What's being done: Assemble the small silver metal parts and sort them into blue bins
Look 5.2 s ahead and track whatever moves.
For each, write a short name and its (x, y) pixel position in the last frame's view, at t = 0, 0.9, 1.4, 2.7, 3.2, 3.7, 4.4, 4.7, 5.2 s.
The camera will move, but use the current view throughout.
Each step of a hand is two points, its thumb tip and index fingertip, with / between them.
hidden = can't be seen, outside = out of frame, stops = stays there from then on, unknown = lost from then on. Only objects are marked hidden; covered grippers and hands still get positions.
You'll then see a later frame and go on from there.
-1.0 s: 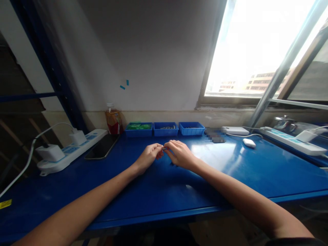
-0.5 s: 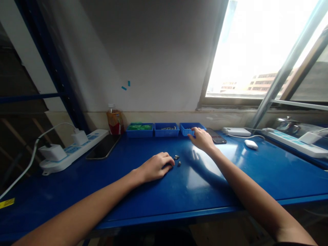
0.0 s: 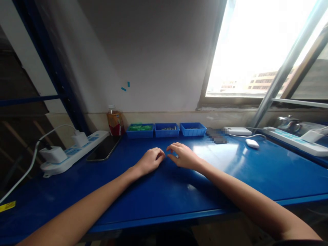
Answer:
small silver metal part: hidden hidden hidden (167, 150) (167, 149) (180, 129) hidden hidden hidden
small silver metal part: (180, 164) (180, 164) (180, 164) (180, 164) (180, 164) (180, 164) (174, 156) (171, 153) (167, 148)
left hand: (165, 156)/(164, 158) (167, 152)/(166, 156) (168, 152)/(170, 157) (168, 150)/(165, 146) (168, 149)/(167, 151) (174, 158)/(175, 152) (178, 166)/(181, 164) (171, 158)/(171, 159) (169, 149)/(168, 150)
right hand: (169, 156)/(167, 152) (168, 152)/(167, 151) (170, 144)/(170, 145) (169, 151)/(169, 152) (169, 150)/(168, 148) (180, 130)/(181, 131) (177, 143)/(177, 140) (173, 149)/(171, 146) (168, 152)/(167, 150)

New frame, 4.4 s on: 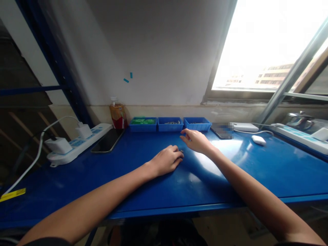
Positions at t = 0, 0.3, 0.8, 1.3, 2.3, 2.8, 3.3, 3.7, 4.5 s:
blue plastic bin: (170, 124) (170, 124) (170, 124) (170, 124) (170, 124) (170, 124) (170, 124) (170, 124) (175, 134)
small silver metal part: (178, 151) (176, 147) (172, 142) (171, 142) hidden hidden hidden hidden hidden
small silver metal part: (181, 151) (181, 151) hidden hidden hidden (173, 142) (173, 141) hidden hidden
left hand: (182, 160)/(185, 158) (175, 152)/(175, 153) (173, 143)/(172, 144) (172, 142)/(171, 144) (178, 148)/(176, 146) (174, 139)/(173, 139) (174, 139)/(175, 145) (177, 143)/(177, 145) (177, 139)/(171, 137)
right hand: (181, 137)/(181, 135) (177, 143)/(175, 140) (172, 146)/(171, 144) (172, 144)/(172, 143) (181, 141)/(178, 138) (176, 144)/(175, 145) (175, 144)/(173, 141) (186, 122)/(189, 119) (202, 126)/(201, 126)

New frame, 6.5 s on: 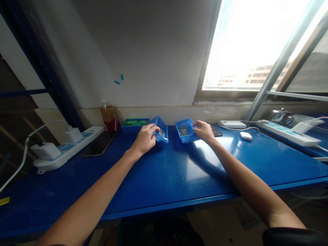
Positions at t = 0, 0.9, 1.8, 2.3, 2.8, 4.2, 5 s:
blue plastic bin: (160, 130) (157, 130) (157, 126) (163, 121) (163, 123) stops
blue plastic bin: (186, 131) (187, 133) (187, 133) (190, 132) (194, 130) (182, 125) (186, 125)
left hand: (155, 134)/(160, 133) (162, 133)/(155, 124) (159, 136)/(160, 126) (161, 116)/(157, 113) (166, 116)/(160, 109) (155, 140)/(155, 141) (170, 134)/(171, 128)
right hand: (196, 130)/(192, 128) (161, 127)/(158, 126) (159, 135)/(160, 133) (199, 132)/(200, 132) (206, 126)/(205, 123) (197, 126)/(190, 117) (192, 118)/(196, 118)

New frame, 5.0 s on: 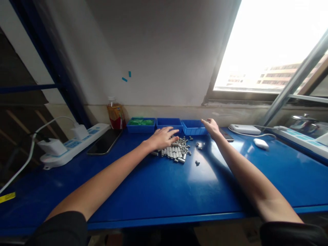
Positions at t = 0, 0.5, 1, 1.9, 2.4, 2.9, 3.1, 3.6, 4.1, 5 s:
bunch of green plastic bags of parts: (141, 122) (141, 122) (148, 127) (164, 137) (145, 148) stops
small green plastic bag of parts: hidden hidden hidden hidden (171, 164) (171, 164) (171, 164) (171, 164) (175, 154) (170, 142)
right hand: (201, 120)/(205, 119) (194, 126)/(197, 122) (184, 134)/(185, 129) (184, 134)/(184, 131) (179, 141)/(178, 137) (177, 145)/(177, 139) (177, 145)/(177, 139) (170, 155)/(170, 145) (172, 150)/(170, 152) (177, 138)/(171, 146)

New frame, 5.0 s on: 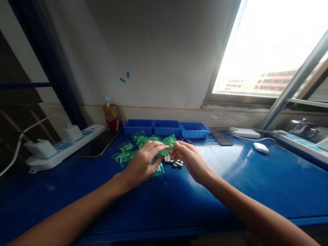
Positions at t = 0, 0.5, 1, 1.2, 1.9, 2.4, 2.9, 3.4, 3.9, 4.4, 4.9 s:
small green plastic bag of parts: (167, 145) (160, 143) (159, 147) (157, 142) (152, 143) hidden hidden hidden hidden hidden hidden
small green plastic bag of parts: (140, 138) (140, 138) (140, 138) (139, 137) (138, 136) (169, 139) (149, 123) (148, 124) (148, 124) hidden hidden
small green plastic bag of parts: hidden hidden hidden hidden hidden hidden hidden hidden (143, 135) (151, 118) (142, 124)
small green plastic bag of parts: hidden hidden hidden hidden hidden hidden hidden hidden hidden (177, 137) (169, 140)
left hand: (164, 156)/(170, 148) (159, 144)/(161, 146) (161, 145)/(163, 152) (155, 137)/(152, 140) (136, 135)/(135, 133) (166, 153)/(168, 152) (147, 126)/(147, 123) (151, 128)/(148, 122) (149, 136)/(146, 134) (157, 121)/(159, 118) (142, 126)/(138, 128)
right hand: (175, 141)/(168, 149) (170, 154)/(164, 146) (173, 150)/(163, 147) (170, 154)/(163, 143) (179, 148)/(170, 146) (176, 145)/(172, 147) (173, 153)/(167, 148) (169, 156)/(165, 152) (168, 155)/(165, 154) (179, 137)/(177, 141) (176, 142)/(172, 139)

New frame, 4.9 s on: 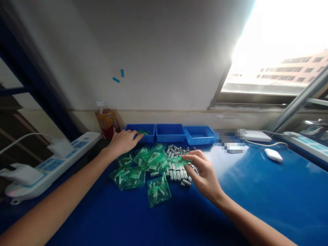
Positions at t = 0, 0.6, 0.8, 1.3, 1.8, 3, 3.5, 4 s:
small green plastic bag of parts: (177, 161) (178, 174) (176, 172) (171, 175) (167, 172) (169, 167) (149, 144) hidden
left hand: (142, 135)/(137, 136) (137, 149)/(137, 145) (134, 151)/(135, 146) (159, 165)/(162, 170) (163, 173)/(165, 164) (166, 175)/(168, 172) (147, 147)/(146, 143) (154, 152)/(149, 149)
right hand: (186, 164)/(181, 159) (187, 177)/(180, 171) (184, 177)/(178, 170) (185, 183)/(179, 175) (176, 185)/(174, 182) (179, 174)/(175, 172) (177, 182)/(169, 176) (172, 175)/(169, 171)

